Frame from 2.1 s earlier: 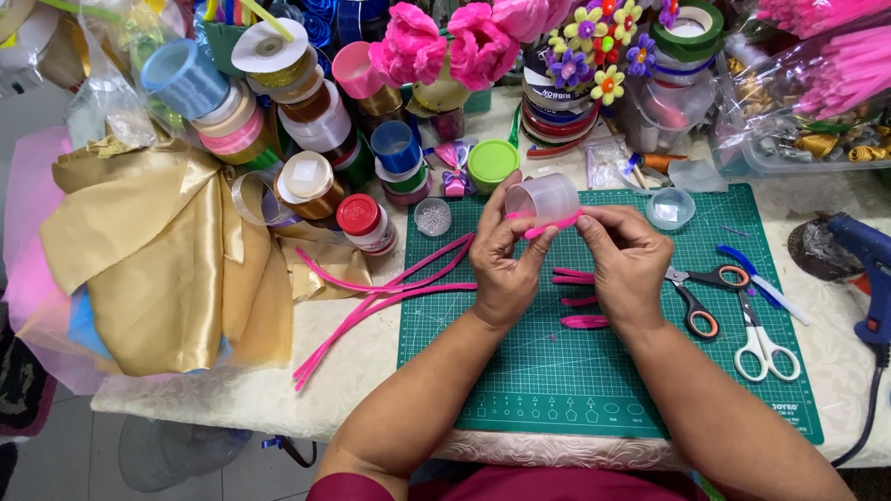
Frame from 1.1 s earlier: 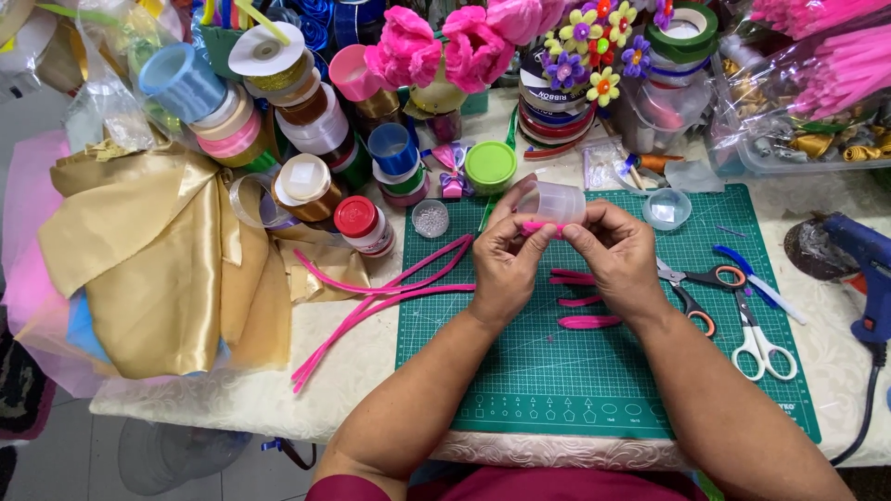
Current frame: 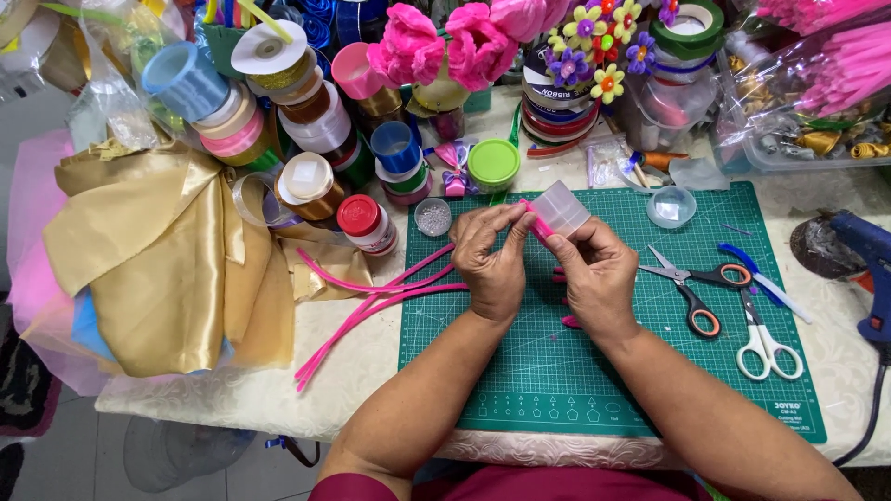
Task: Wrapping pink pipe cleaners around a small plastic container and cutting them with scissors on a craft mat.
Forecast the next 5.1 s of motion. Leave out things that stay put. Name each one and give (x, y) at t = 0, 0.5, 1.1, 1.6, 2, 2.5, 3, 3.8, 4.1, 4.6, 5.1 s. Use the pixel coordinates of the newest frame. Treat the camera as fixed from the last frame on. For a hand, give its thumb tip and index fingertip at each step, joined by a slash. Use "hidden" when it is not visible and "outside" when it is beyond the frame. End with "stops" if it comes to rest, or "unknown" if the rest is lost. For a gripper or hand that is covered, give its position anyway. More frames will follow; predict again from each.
small clear plastic container: (558, 210) (556, 211) (555, 205) (550, 206) (548, 206) (544, 209) (508, 197) (508, 198) (526, 198) (548, 209) (544, 211)
short pink pipe cleaner: (560, 271) (560, 271) (560, 271) (560, 271) (560, 271) (560, 271) (557, 275) (579, 202) (569, 199) (546, 217) (544, 224)
left hand: (534, 213)/(523, 207) (530, 211)/(519, 200) (530, 209)/(530, 206) (530, 208)/(531, 209) (543, 215)/(537, 211) (536, 213)/(536, 215) (491, 189)/(498, 190) (474, 185)/(490, 176) (522, 202)/(518, 198) (560, 234)/(551, 214) (541, 213)/(542, 211)
right hand: (546, 233)/(551, 245) (542, 235)/(546, 249) (553, 228)/(559, 237) (555, 216)/(558, 219) (553, 219)/(559, 220) (552, 223)/(558, 225) (555, 264)/(555, 257) (592, 206)/(587, 200) (587, 204)/(582, 201) (559, 222)/(567, 209) (557, 221)/(567, 207)

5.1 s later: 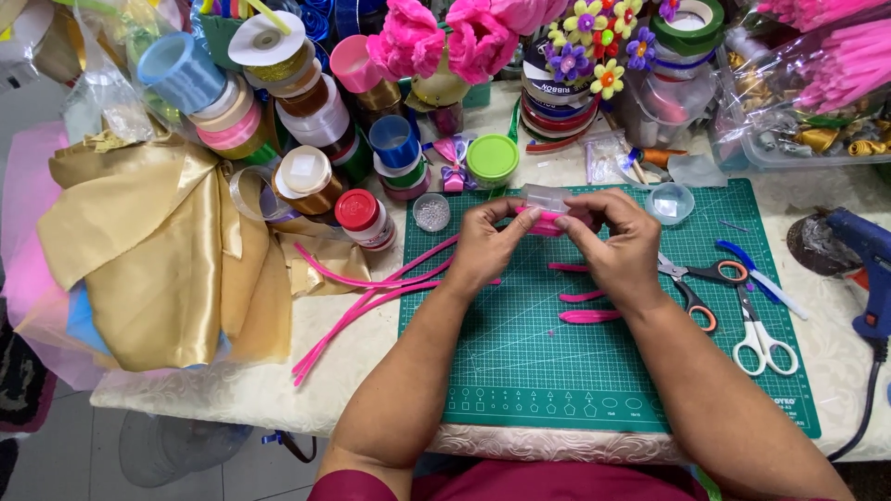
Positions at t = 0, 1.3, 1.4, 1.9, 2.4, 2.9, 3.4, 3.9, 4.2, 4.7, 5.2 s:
small clear plastic container: (544, 205) (546, 206) (546, 206) (542, 207) (546, 198) (548, 192) (552, 195) (557, 193) (560, 195) (553, 197) (550, 197)
left hand: (541, 207)/(542, 205) (550, 215)/(544, 206) (551, 215)/(545, 206) (539, 211)/(537, 205) (550, 211)/(546, 202) (552, 216)/(548, 207) (555, 219)/(551, 209) (539, 211)/(520, 173) (532, 206)/(497, 183) (528, 205)/(516, 200) (523, 205)/(512, 196)
right hand: (558, 214)/(567, 200) (557, 217)/(561, 218) (556, 218)/(561, 218) (567, 219)/(562, 216) (571, 210)/(574, 207) (570, 211)/(565, 204) (570, 211)/(563, 213) (572, 207)/(570, 216) (569, 211)/(569, 222) (552, 217)/(556, 230) (547, 221)/(551, 233)

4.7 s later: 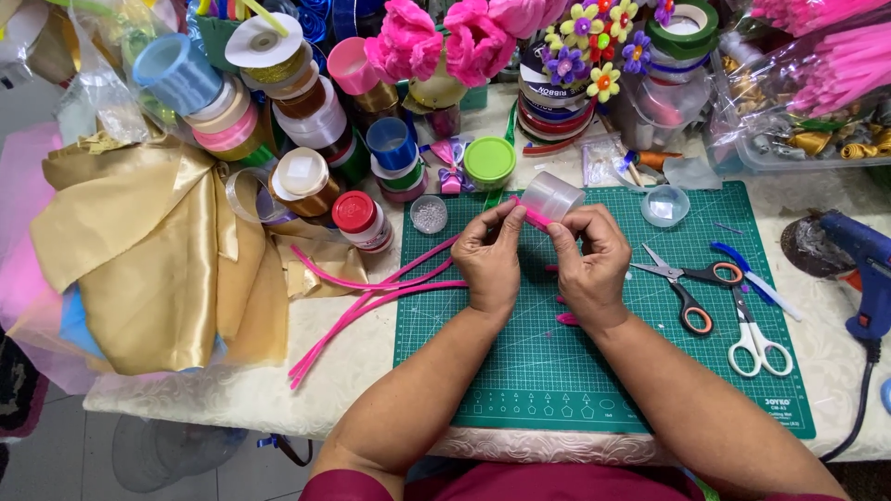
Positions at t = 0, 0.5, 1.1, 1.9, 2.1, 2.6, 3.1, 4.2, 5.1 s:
small clear plastic container: (553, 199) (550, 199) (556, 195) (510, 185) (495, 181) (543, 204) (547, 206) (546, 207) (554, 207)
short pink pipe cleaner: (553, 269) (553, 269) (553, 269) (553, 269) (550, 271) (558, 204) (550, 218) (541, 219) (553, 223)
left hand: (528, 207)/(516, 201) (523, 207)/(511, 197) (538, 207)/(536, 203) (499, 190)/(504, 202) (481, 182)/(488, 187) (532, 204)/(533, 202) (543, 214)/(544, 209) (547, 216)/(541, 207) (539, 210)/(545, 207)
right hand: (552, 219)/(556, 232) (547, 223)/(551, 235) (571, 208)/(572, 218) (562, 256)/(565, 252) (566, 265)/(567, 265) (585, 205)/(575, 200) (555, 218)/(560, 207) (575, 214)/(559, 215) (577, 221)/(577, 210)

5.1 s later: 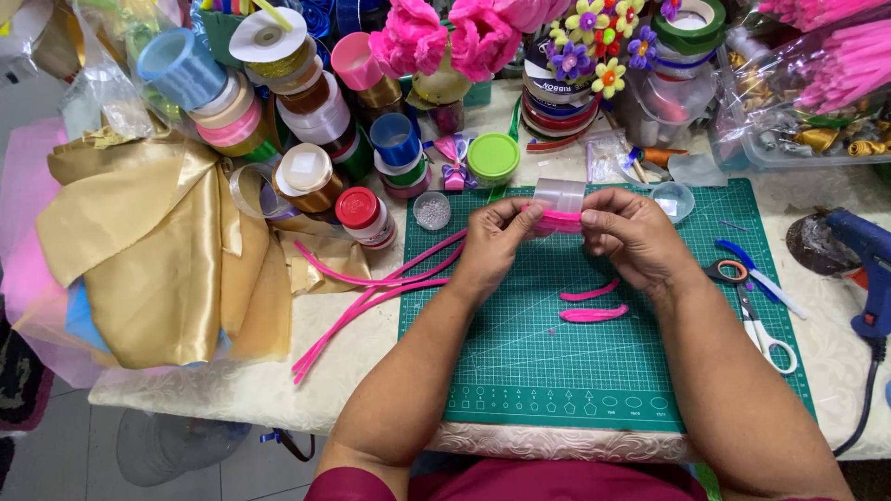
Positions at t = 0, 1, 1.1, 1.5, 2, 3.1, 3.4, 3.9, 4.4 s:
left hand: (543, 205)/(549, 202) (554, 208)/(548, 197) (550, 207)/(548, 199) (560, 212)/(556, 204) (560, 217)/(558, 211) (536, 202)/(539, 200) (535, 197)/(541, 196) (531, 199)/(521, 197) (524, 202)/(528, 196)
right hand: (581, 216)/(582, 206) (580, 202)/(592, 193) (580, 202)/(592, 193) (586, 199)/(596, 189) (584, 204)/(580, 202) (575, 205)/(576, 209) (578, 204)/(576, 210) (569, 216)/(572, 224) (566, 216)/(569, 226)

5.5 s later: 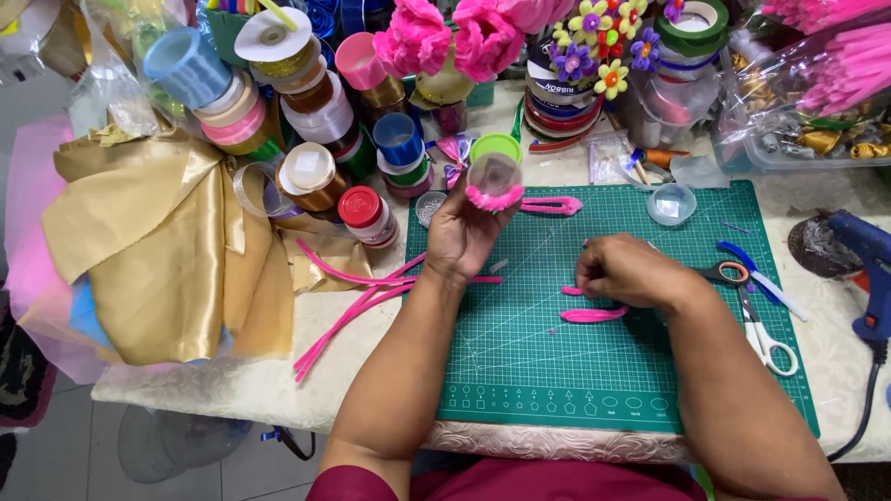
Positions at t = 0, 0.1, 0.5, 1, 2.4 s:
small clear plastic container: (494, 182) (495, 185) (532, 191) (550, 206) (551, 206)
short pink pipe cleaner: (575, 291) (567, 279) (587, 189) (553, 206) (554, 216)
left hand: (466, 175)/(487, 166) (471, 179)/(489, 170) (515, 185)/(516, 192) (564, 226)/(552, 210) (545, 211)/(541, 208)
right hand: (587, 292)/(587, 292) (579, 277)/(577, 282) (589, 204)/(586, 192) (565, 215)/(563, 200) (570, 219)/(571, 225)

